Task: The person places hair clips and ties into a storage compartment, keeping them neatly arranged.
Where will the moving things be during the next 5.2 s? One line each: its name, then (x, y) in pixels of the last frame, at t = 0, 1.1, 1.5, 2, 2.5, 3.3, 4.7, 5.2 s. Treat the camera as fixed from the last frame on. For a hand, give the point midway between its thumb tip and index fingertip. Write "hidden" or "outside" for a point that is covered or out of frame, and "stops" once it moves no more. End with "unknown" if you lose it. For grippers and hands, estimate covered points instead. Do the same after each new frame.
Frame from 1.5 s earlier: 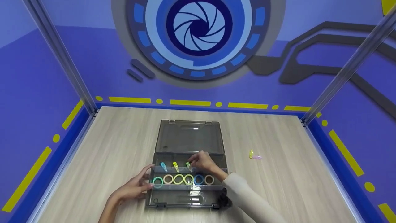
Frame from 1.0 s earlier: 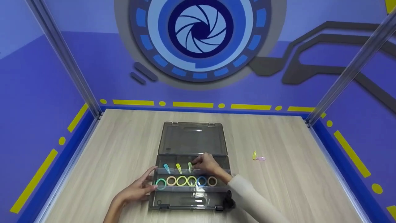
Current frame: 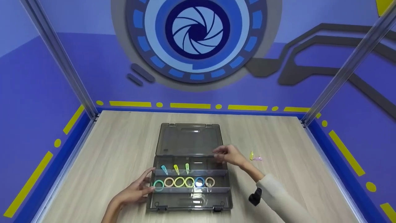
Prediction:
pink hair clip: (257, 159) (257, 159) (257, 159) (256, 158) hidden hidden (227, 162) (215, 162)
right hand: (217, 157) (262, 160) (263, 162) (260, 160) (260, 162) (262, 167) (231, 165) (217, 164)

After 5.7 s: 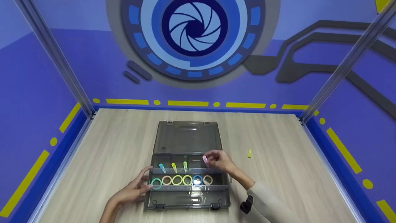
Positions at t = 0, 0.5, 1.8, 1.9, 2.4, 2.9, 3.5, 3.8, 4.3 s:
pink hair clip: (205, 160) (200, 161) (197, 165) stops
right hand: (208, 163) (204, 164) (202, 165) (203, 165) (210, 158) (233, 149) (253, 153) (256, 154) (251, 157)

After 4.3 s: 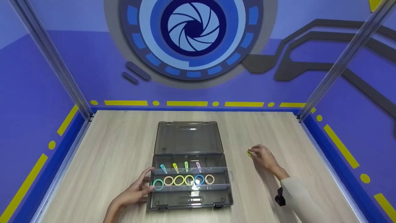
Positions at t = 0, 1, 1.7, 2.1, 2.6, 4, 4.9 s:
yellow hair clip: (250, 154) (252, 157) (245, 151) (236, 151) (226, 153) (208, 160) (209, 164)
right hand: (252, 155) (253, 159) (248, 154) (238, 154) (228, 157) (211, 162) (213, 165)

